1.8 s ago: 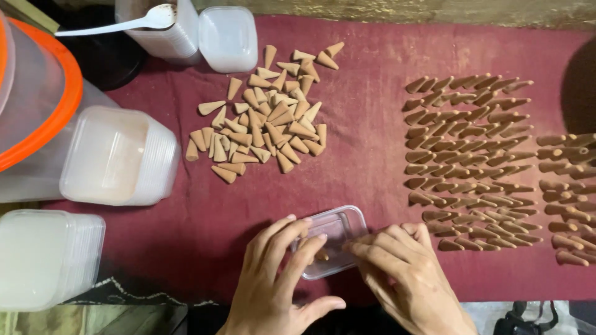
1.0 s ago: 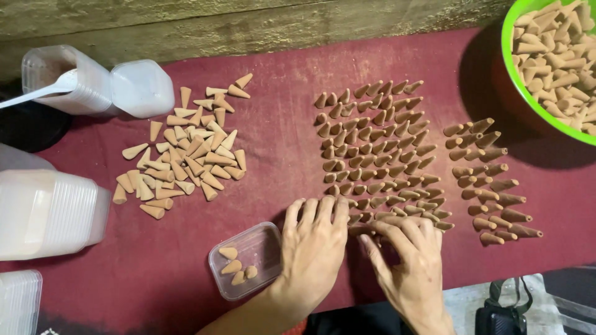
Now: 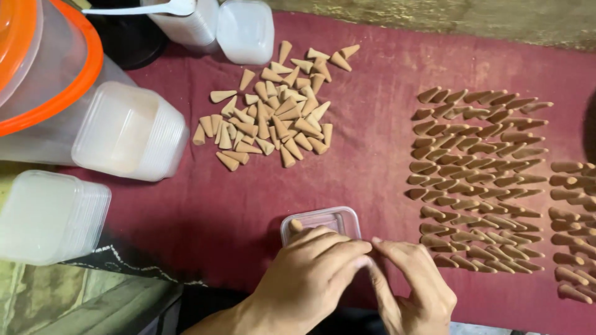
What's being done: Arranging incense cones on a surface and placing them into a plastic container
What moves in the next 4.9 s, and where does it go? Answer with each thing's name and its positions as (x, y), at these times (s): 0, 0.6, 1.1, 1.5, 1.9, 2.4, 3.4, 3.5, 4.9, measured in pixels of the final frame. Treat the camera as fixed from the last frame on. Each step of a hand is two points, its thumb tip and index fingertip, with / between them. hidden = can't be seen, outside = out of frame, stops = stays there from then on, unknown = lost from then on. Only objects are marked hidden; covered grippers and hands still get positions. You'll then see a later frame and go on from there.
brown incense cone: (369, 248) (313, 250) (313, 248) (308, 242) (309, 240) stops
brown incense cone: hidden hidden hidden hidden hidden (428, 240) (398, 262) (387, 261) (305, 227)
left hand: (361, 257)/(369, 245) (278, 235)/(276, 229) (277, 244)/(276, 233) (290, 243)/(283, 235) (336, 263)/(325, 259) (424, 280)/(422, 261) (396, 257)/(396, 256) (386, 255)/(383, 255) (302, 280)/(294, 230)
right hand: (368, 261)/(376, 242) (317, 247)/(314, 237) (313, 249)/(312, 242) (315, 257)/(314, 241) (407, 233)/(419, 222) (440, 235)/(455, 224) (397, 265)/(405, 259) (385, 264)/(393, 256) (305, 234)/(304, 227)

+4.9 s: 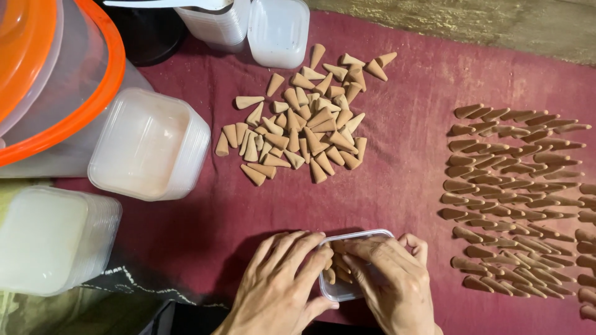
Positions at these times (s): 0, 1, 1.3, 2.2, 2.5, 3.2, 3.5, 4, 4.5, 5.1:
brown incense cone: hidden hidden hidden (467, 262) (477, 274) (389, 278) (369, 272) (361, 275) hidden hidden
left hand: (337, 304)/(331, 252) (352, 305)/(339, 242) (418, 325)/(419, 291) (465, 268)/(474, 255) (478, 282)/(486, 271) (393, 311)/(385, 278) (361, 308)/(366, 269) (353, 289)/(356, 268) (354, 290)/(362, 266) (446, 329)/(444, 307)
right hand: (344, 258)/(344, 250) (371, 266)/(372, 262) (425, 285)/(432, 279) (478, 271)/(487, 264) (486, 277)/(493, 276) (392, 288)/(394, 285) (371, 282)/(375, 278) (365, 280)/(368, 279) (366, 282)/(371, 280) (457, 292)/(468, 293)

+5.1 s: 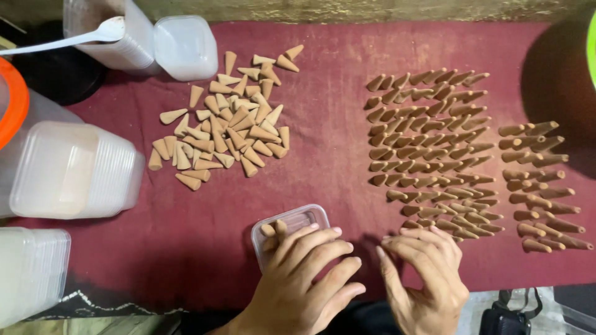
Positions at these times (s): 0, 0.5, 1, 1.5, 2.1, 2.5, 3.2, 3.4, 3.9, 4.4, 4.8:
brown incense cone: hidden (418, 225) (411, 221) (395, 246) (303, 237) (299, 237) (301, 233) (303, 233) (309, 233) hidden hidden
left hand: (364, 282)/(357, 263) (417, 249)/(411, 226) (405, 250)/(400, 228) (382, 248)/(387, 237) (309, 279)/(298, 231) (304, 283)/(293, 226) (314, 287)/(298, 232) (345, 277)/(321, 232) (403, 233)/(395, 205) (375, 193)/(385, 164) (365, 185)/(380, 180)
right hand: (379, 249)/(386, 247) (422, 225)/(440, 217) (410, 222)/(424, 223) (385, 243)/(401, 244) (299, 239)/(308, 236) (299, 239)/(302, 235) (297, 237)/(305, 235) (332, 233)/(337, 232) (427, 225)/(435, 217) (403, 191)/(405, 179) (409, 189)/(398, 182)

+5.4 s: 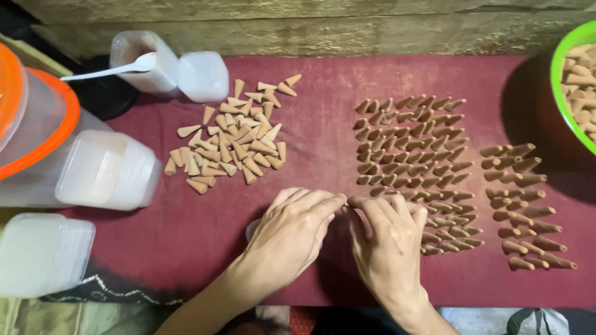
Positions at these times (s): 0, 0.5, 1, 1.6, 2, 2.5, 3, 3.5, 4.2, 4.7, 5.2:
brown incense cone: (346, 204) (284, 221) (280, 230) hidden hidden hidden hidden hidden hidden hidden hidden
brown incense cone: hidden hidden hidden hidden hidden (369, 204) (378, 206) (387, 206) (312, 227) (300, 239) (302, 241)
left hand: (331, 215)/(344, 198) (263, 240)/(282, 219) (260, 238)/(275, 218) (264, 240)/(276, 221) (269, 239)/(278, 222) (273, 238)/(284, 221) (364, 223)/(369, 215) (381, 223)/(385, 206) (289, 237)/(318, 228) (300, 288)/(298, 239) (298, 271)/(299, 240)
right hand: (346, 211)/(350, 203) (290, 231)/(290, 221) (290, 231)/(291, 230) (294, 232)/(286, 225) (292, 232)/(288, 230) (290, 237)/(286, 224) (381, 216)/(391, 204) (383, 214)/(392, 203) (320, 233)/(322, 225) (307, 249)/(306, 237) (307, 252)/(306, 239)

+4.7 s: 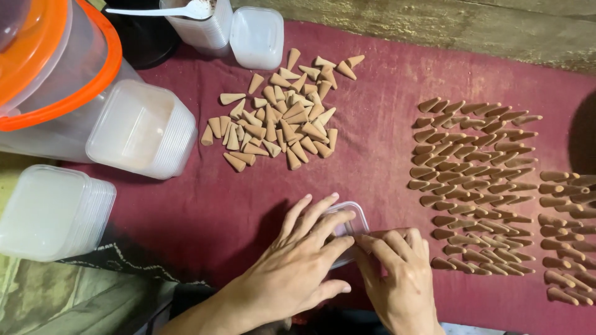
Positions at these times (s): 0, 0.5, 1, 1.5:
left hand: (348, 292)/(352, 239) (347, 273)/(350, 241) (354, 283)/(356, 244) (436, 291)/(455, 241)
right hand: (355, 250)/(355, 237) (352, 253)/(352, 239) (364, 247)/(365, 230) (446, 244)/(461, 236)

